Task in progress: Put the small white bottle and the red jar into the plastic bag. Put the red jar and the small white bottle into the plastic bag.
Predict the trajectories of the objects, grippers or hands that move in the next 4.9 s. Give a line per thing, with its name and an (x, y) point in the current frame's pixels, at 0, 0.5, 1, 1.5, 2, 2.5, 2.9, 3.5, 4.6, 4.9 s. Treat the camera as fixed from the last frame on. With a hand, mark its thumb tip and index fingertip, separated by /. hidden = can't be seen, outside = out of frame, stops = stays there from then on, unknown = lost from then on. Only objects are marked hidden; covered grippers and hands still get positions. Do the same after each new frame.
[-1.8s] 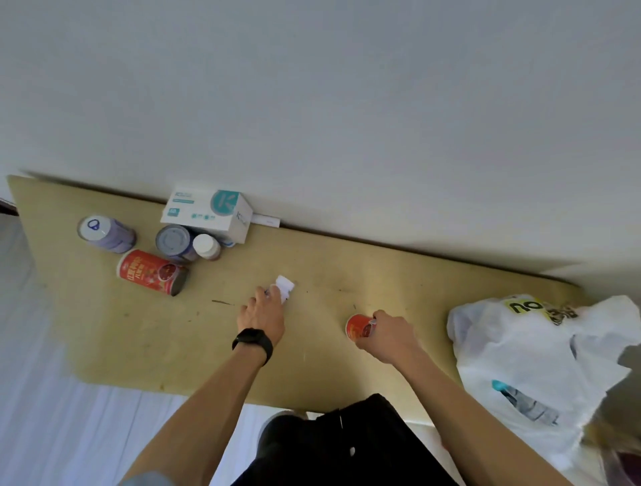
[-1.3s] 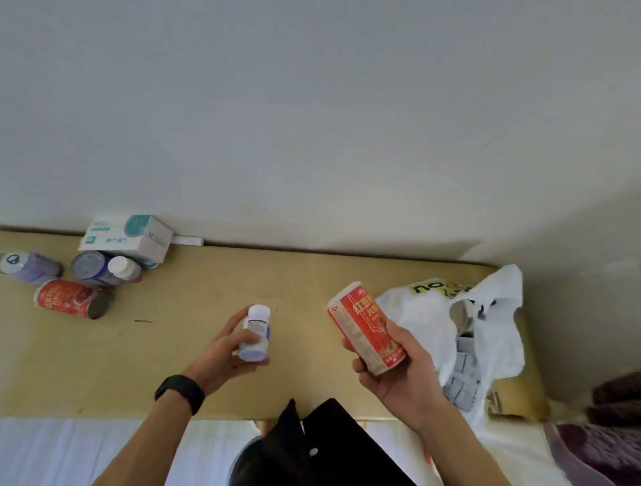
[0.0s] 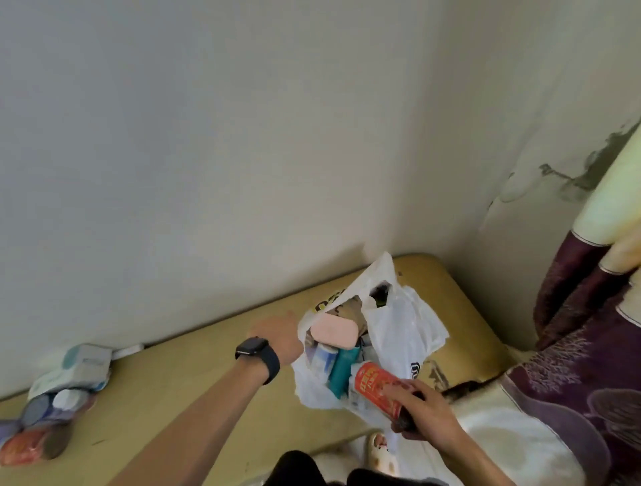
red can: (382, 390) (314, 340) (305, 356) stops
white plastic bag with black print: (371, 341) (370, 342) (364, 341) (357, 340) (343, 313) (364, 333) (363, 331) (347, 331) stops
left hand: (290, 337)/(296, 321) (282, 328)/(290, 317) (281, 325)/(289, 304) (285, 299)/(293, 283) (252, 227)/(263, 204) (296, 321)/(300, 309) (303, 360)/(300, 330) (296, 332)/(298, 307) (21, 458)/outside (42, 450)/(14, 438)
right hand: (381, 393)/(391, 392) (312, 336)/(325, 322) (391, 332)/(394, 291) (387, 350)/(404, 330) (422, 223)/(411, 230) (413, 298)/(431, 270) (386, 320)/(379, 273) (359, 302)/(347, 275) (46, 429)/(47, 403) (60, 415)/(63, 398)

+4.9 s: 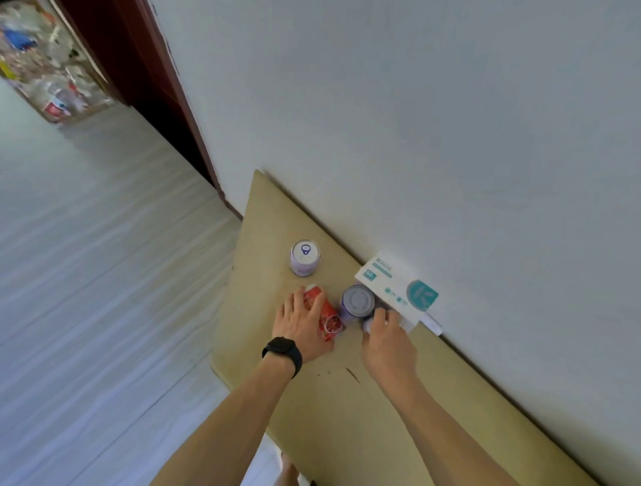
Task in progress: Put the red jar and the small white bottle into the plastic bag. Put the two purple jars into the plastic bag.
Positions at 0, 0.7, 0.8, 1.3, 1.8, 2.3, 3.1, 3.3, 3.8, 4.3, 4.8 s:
red can: (324, 313) (387, 442) outside outside outside outside outside outside outside stops
small white bottle with pink and purple label: (372, 324) outside outside outside outside outside outside outside stops
left hand: (335, 344)/(321, 294) (403, 445)/(400, 438) outside unknown
right hand: (368, 333)/(377, 315) outside outside unknown

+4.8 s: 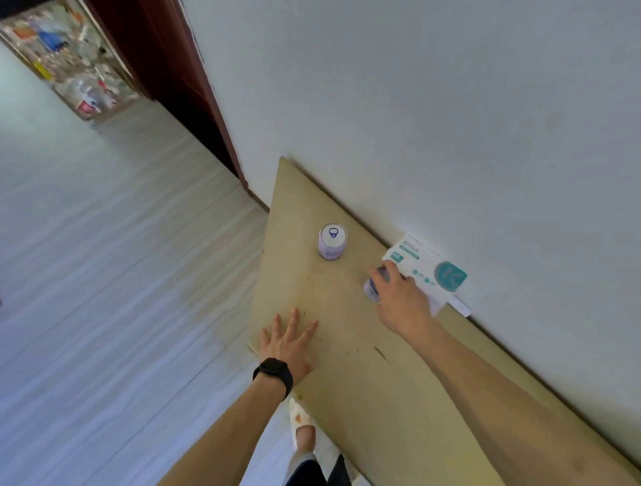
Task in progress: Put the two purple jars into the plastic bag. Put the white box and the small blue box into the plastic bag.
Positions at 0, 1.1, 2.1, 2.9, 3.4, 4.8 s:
purple can: (332, 241) outside outside outside outside outside
purple can: (377, 285) (413, 432) outside outside stops
white plastic bag with black print: (585, 479) (585, 479) (585, 479) outside outside outside
left hand: (310, 362)/(314, 318) (433, 474)/(427, 426) outside outside outside outside
right hand: (387, 304)/(374, 273) outside unknown

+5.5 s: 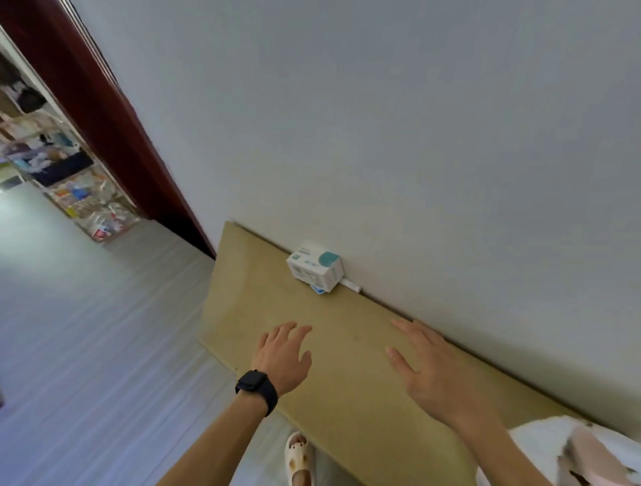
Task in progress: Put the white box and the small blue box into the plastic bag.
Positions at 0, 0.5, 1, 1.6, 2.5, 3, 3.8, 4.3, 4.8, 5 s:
white and teal box: (316, 267) (316, 266) (319, 269) (289, 317) (258, 323) (399, 320) outside outside outside outside
small blue box: (319, 290) (319, 290) (319, 290) (319, 290) (332, 321) (487, 433) outside outside outside outside
white plastic bag with black print: (566, 453) (566, 453) (566, 453) (566, 453) (566, 453) (566, 453) (566, 453) (566, 453) outside outside
left hand: (309, 349)/(310, 323) (262, 349)/(263, 327) (257, 348)/(261, 331) (264, 293)/(262, 294) (246, 311)/(238, 314) (381, 319)/(378, 318) outside outside (514, 443)/(535, 432) (546, 433)/(566, 438)
right hand: (390, 351)/(391, 321) (305, 261)/(320, 274) (312, 266)/(315, 274) (297, 310)/(299, 320) (321, 322)/(324, 315) (489, 392)/(483, 394) outside outside outside outside

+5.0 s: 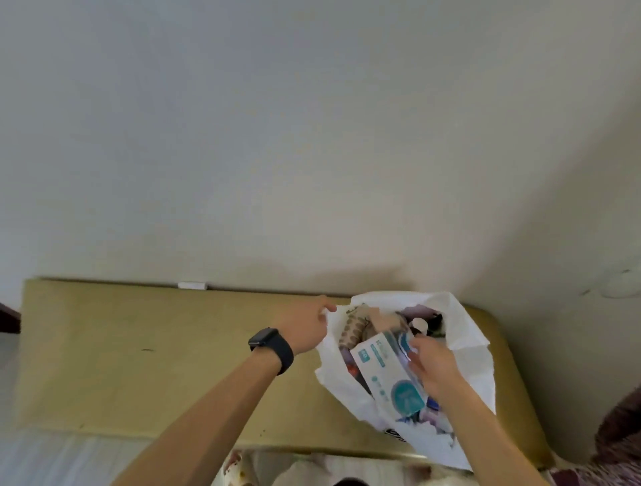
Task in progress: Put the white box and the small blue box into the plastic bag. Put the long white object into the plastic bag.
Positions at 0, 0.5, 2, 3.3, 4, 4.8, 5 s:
small blue box: (408, 346) (417, 355) stops
long white stick-shaped object: (192, 286) (192, 286) (143, 281) (421, 348) (422, 341) (455, 343) (455, 343)
white plastic bag with black print: (409, 373) (446, 355) (446, 355) (413, 363) (419, 369) (416, 359) (417, 341)
left hand: (320, 313)/(335, 310) (224, 335)/(226, 325) (130, 379)/(113, 341) (347, 309)/(350, 320) (361, 313)/(363, 307) (357, 299)/(352, 314) (374, 235)/(366, 246)
right hand: (406, 343)/(404, 344) (281, 316)/(276, 305) (137, 290)/(175, 286) (396, 364)/(418, 350) (432, 359)/(432, 330) (502, 336)/(487, 341) (511, 273)/(505, 284)

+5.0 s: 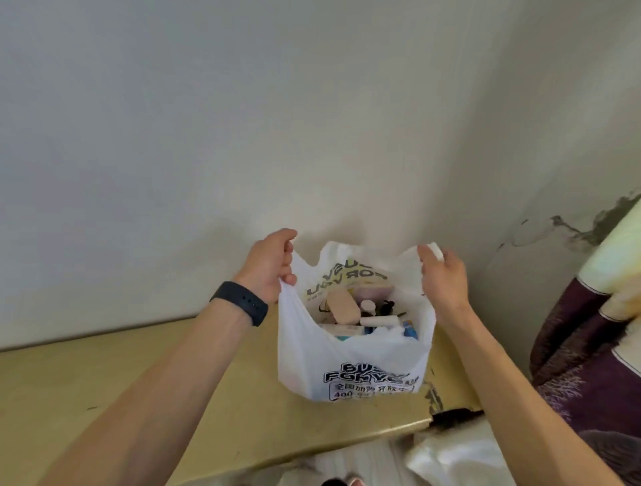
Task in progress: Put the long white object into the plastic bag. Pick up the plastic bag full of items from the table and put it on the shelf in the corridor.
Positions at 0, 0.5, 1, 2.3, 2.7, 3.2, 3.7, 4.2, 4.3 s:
white plastic bag with black print: (356, 326) (340, 337) (337, 335) outside hidden hidden hidden hidden hidden
left hand: (296, 235)/(288, 248) (267, 275)/(264, 292) (277, 303)/(232, 269) outside unknown
right hand: (423, 245)/(420, 256) (427, 274)/(420, 283) (384, 299)/(426, 260) (114, 396)/(118, 400) outside unknown

